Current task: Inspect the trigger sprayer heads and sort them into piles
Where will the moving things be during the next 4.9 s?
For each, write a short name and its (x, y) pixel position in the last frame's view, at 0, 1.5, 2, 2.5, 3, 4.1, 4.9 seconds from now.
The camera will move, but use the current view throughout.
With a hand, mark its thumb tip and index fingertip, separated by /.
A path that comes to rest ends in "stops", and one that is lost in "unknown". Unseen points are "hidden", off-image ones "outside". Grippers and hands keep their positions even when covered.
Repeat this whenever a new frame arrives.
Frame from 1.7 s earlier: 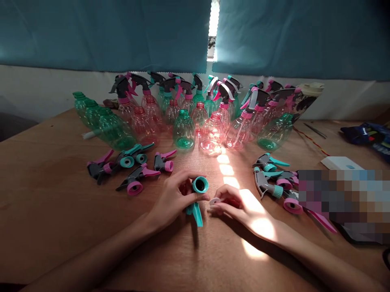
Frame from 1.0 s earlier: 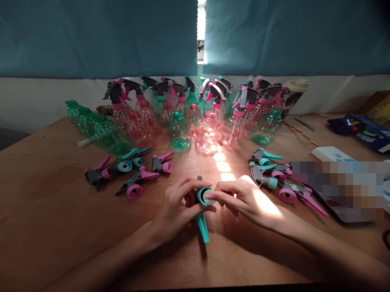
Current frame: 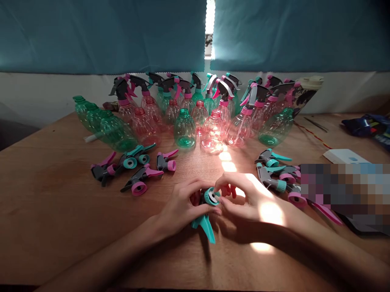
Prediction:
teal and grey trigger sprayer head: (207, 206) (201, 202) (211, 188) hidden hidden (252, 173) (252, 173)
pink and grey trigger sprayer head: (139, 179) (139, 179) (139, 179) (139, 179) (139, 179) (139, 179) (147, 197)
pink and grey trigger sprayer head: (102, 170) (102, 170) (102, 170) (102, 170) (102, 170) (93, 175) (120, 184)
teal and grey trigger sprayer head: (128, 160) (128, 160) (128, 160) (128, 160) (128, 160) (128, 160) (146, 175)
pink and grey trigger sprayer head: (165, 162) (165, 162) (165, 162) (165, 162) (165, 162) (164, 167) (178, 173)
small white gasket disc: (213, 196) (208, 193) (217, 174) hidden hidden hidden hidden
small white gasket disc: (140, 188) (140, 188) (140, 188) (140, 188) (140, 188) (140, 188) (148, 206)
left hand: (219, 211)/(217, 194) (217, 205)/(217, 191) (230, 179)/(225, 175) unknown
right hand: (217, 213)/(220, 211) (213, 198)/(207, 195) (246, 206)/(237, 203) (315, 216)/(307, 202) (312, 215)/(296, 206) (156, 194)/(154, 166) (166, 205)/(159, 180)

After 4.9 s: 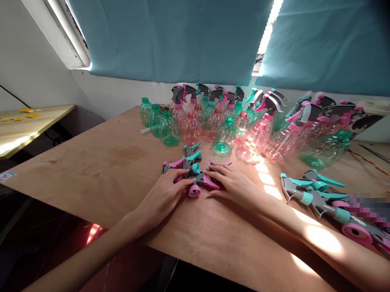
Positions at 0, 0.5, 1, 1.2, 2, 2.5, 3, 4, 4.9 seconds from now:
pink and grey trigger sprayer head: (195, 183) (214, 196) (255, 203) (255, 199) (251, 188) (255, 191) (257, 194) (253, 189) (265, 201)
small white gasket disc: (194, 191) (227, 200) (265, 209) (263, 205) (258, 193) (260, 195) (265, 199) (270, 195) (272, 207)
left hand: (186, 187)/(197, 182) (215, 210)/(224, 195) (266, 218)/(265, 206) (264, 214)/(264, 200) (257, 199)/(259, 190) (259, 200)/(265, 192) (262, 205)/(268, 197) (261, 200)/(263, 190) (273, 216)/(279, 203)
right hand: (208, 195)/(203, 172) (227, 194)/(219, 166) unknown

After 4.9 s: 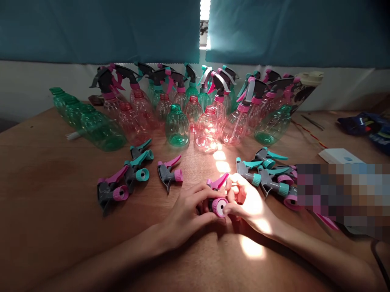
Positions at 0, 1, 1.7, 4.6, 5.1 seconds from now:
pink and grey trigger sprayer head: (214, 202) (211, 202) (211, 202) hidden (262, 160)
left hand: (222, 218)/(227, 201) (219, 217)/(222, 201) (217, 213)/(221, 203) (257, 178)/(254, 183) (241, 187)/(240, 183)
right hand: (220, 205)/(230, 203) (227, 212)/(223, 199) (224, 214)/(218, 193) (263, 174)/(266, 175) (252, 164)/(263, 140)

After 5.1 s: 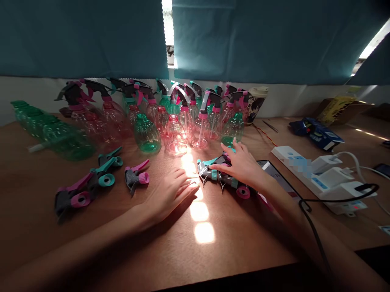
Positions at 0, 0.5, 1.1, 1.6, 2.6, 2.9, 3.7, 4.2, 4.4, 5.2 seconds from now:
teal and grey trigger sprayer head: (206, 172) (200, 172) (201, 190) (207, 186) stops
pink and grey trigger sprayer head: (221, 161) (216, 159) (205, 165) (209, 166) stops
pink and grey trigger sprayer head: (71, 200) (71, 200) (71, 200) (72, 202) (45, 215) (49, 219) (84, 197) (77, 205) (82, 204) (169, 191)
teal and grey trigger sprayer head: (100, 178) (100, 178) (100, 178) (100, 178) (64, 208) (55, 217) (89, 188) (74, 190) (69, 189) (75, 191)
teal and grey trigger sprayer head: (108, 161) (108, 161) (108, 161) (108, 161) (108, 161) (108, 168) (122, 174) (122, 191) (123, 187) (99, 196)
pink and grey trigger sprayer head: (136, 177) (136, 177) (136, 177) (136, 177) (136, 177) (136, 177) (136, 177) (136, 184) (130, 188) (125, 180)
small white gasket disc: (82, 200) (82, 200) hidden hidden (20, 224) (26, 229) (50, 219) (62, 213) (67, 212) (141, 197)
left hand: (195, 185)/(199, 183) (214, 204)/(210, 176) (192, 224)/(195, 218) (72, 195)/(86, 187) (29, 228)/(40, 213) (38, 235)/(43, 216) (79, 208)/(80, 200) (70, 215)/(74, 196) (81, 214)/(76, 195) (171, 200)/(177, 191)
right hand: (212, 165)/(222, 144) (209, 159)/(222, 155) (199, 169)/(202, 157) (144, 202)/(144, 188) (69, 220)/(88, 188) (66, 218)/(83, 178) (119, 183)/(111, 177) (118, 207)/(124, 178) (99, 206)/(107, 178) (171, 198)/(170, 188)

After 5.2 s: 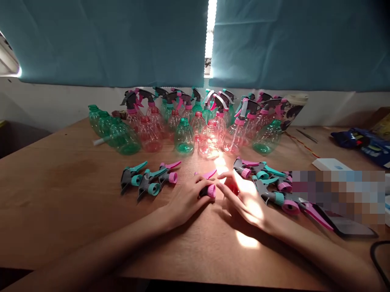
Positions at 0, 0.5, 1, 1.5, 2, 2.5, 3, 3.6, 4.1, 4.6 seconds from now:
pink and grey trigger sprayer head: (207, 188) (204, 185) (205, 189) (208, 191) (210, 194) (211, 193) (207, 190) (207, 188) (210, 192) (216, 201)
small white gasket disc: (189, 188) (210, 188) (209, 192) (212, 194) (214, 197) (214, 195) (215, 193) (222, 187) (226, 202) (227, 199)
left hand: (211, 196)/(217, 189) (206, 193)/(210, 183) (206, 197)/(210, 189) (208, 200)/(213, 192) (210, 202)/(216, 193) (212, 202)/(218, 193) (210, 199)/(214, 189) (212, 196)/(214, 189) (210, 201)/(214, 194) (222, 212)/(223, 203)
right hand: (217, 193)/(214, 184) (214, 202)/(210, 187) (212, 212)/(207, 189) (212, 210)/(211, 194) (213, 208)/(210, 197) (211, 209)/(212, 203) (215, 202)/(213, 197) (222, 187)/(219, 186) (225, 194)/(228, 213) (228, 197)/(238, 216)

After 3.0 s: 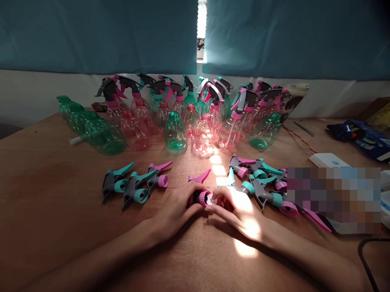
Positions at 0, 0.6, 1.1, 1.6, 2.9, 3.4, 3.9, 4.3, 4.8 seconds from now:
pink and grey trigger sprayer head: (200, 195) (200, 194) (204, 198) (211, 208) (206, 189) (207, 192) (207, 195) (207, 198) (206, 202)
small white gasket disc: (209, 199) (217, 192) (222, 212) (223, 208) hidden (212, 193) (212, 198) (212, 200) (212, 205)
left hand: (204, 205)/(208, 194) (206, 203)/(208, 195) (204, 208)/(209, 199) (217, 220)/(218, 210) (214, 201)/(210, 188) (216, 204)/(211, 191) (218, 207)/(213, 193) (212, 211)/(214, 198) (212, 214)/(214, 201)
right hand: (209, 210)/(207, 203) (217, 193)/(214, 190) (220, 203)/(224, 224) (224, 207)/(235, 226) unknown

